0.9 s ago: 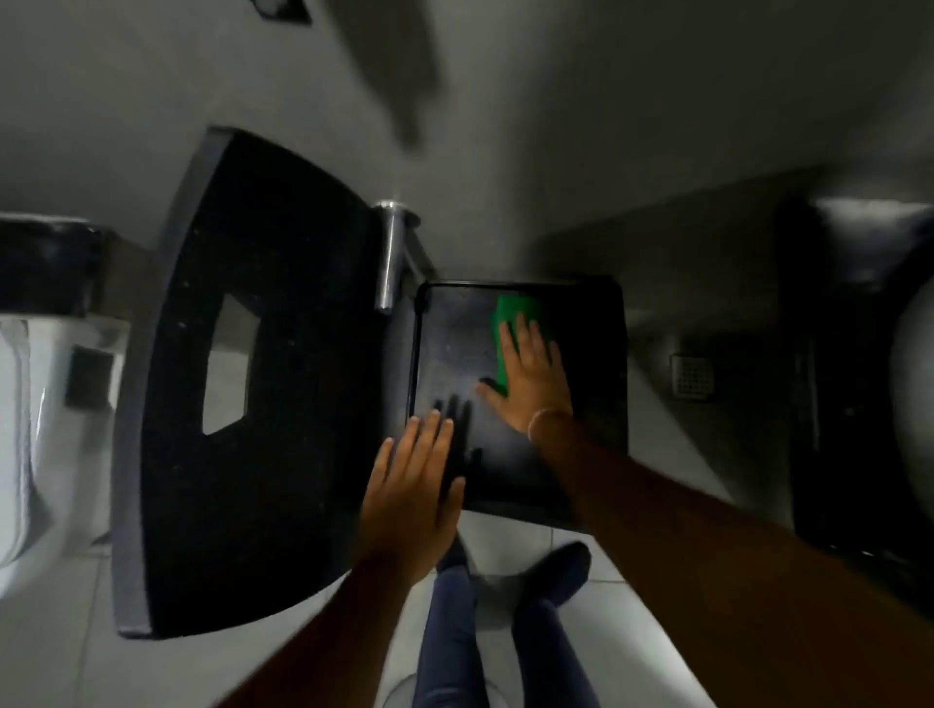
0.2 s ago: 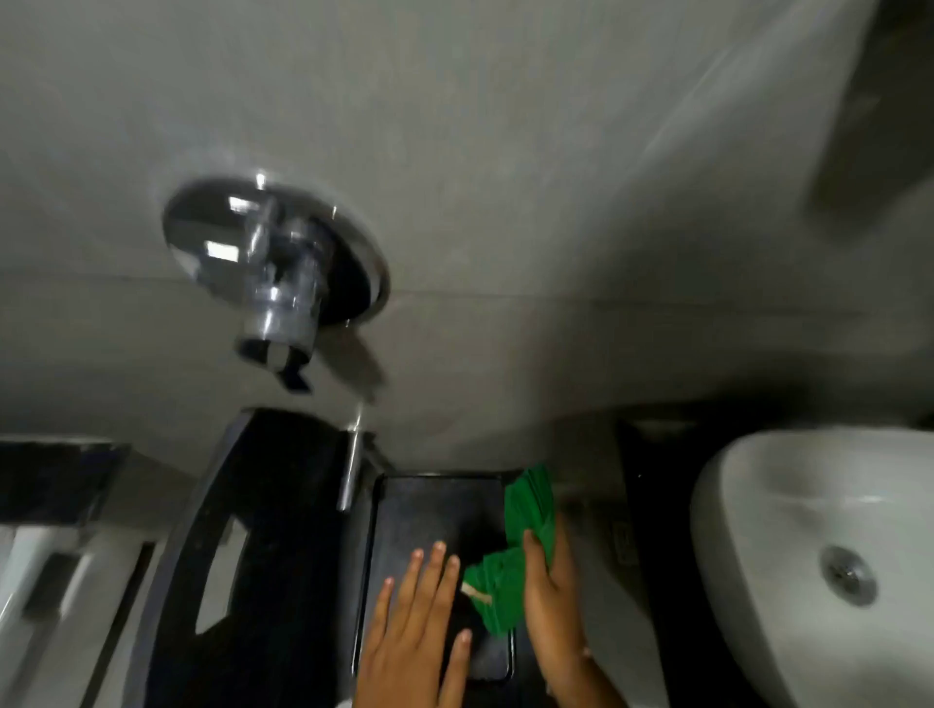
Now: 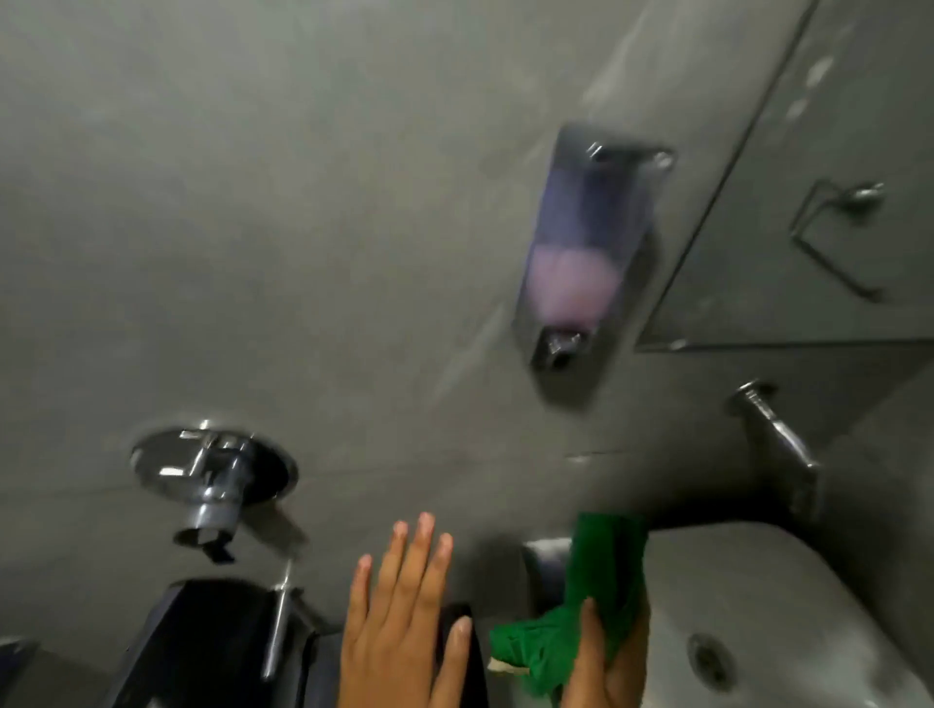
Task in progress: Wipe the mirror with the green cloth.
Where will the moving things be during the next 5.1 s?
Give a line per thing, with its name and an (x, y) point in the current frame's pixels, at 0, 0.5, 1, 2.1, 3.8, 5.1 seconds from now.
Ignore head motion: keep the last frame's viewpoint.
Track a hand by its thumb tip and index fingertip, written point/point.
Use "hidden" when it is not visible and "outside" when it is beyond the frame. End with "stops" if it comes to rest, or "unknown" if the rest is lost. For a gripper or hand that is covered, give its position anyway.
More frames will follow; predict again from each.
green cloth: (490, 606) (752, 259) (734, 250) hidden outside (926, 324)
left hand: (469, 615)/(454, 532) outside outside outside outside outside

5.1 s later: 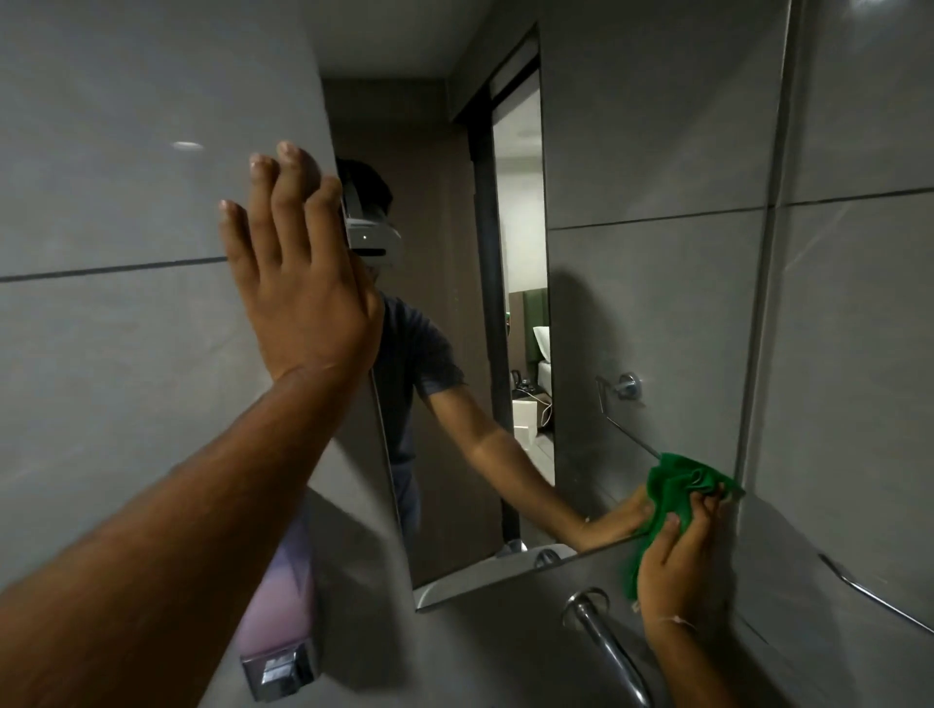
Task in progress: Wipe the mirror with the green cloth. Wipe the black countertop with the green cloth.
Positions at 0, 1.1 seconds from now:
green cloth: (674, 508) outside
left hand: (350, 257)/(314, 177) outside
right hand: (674, 518)/(688, 502) (240, 689)/(261, 604)

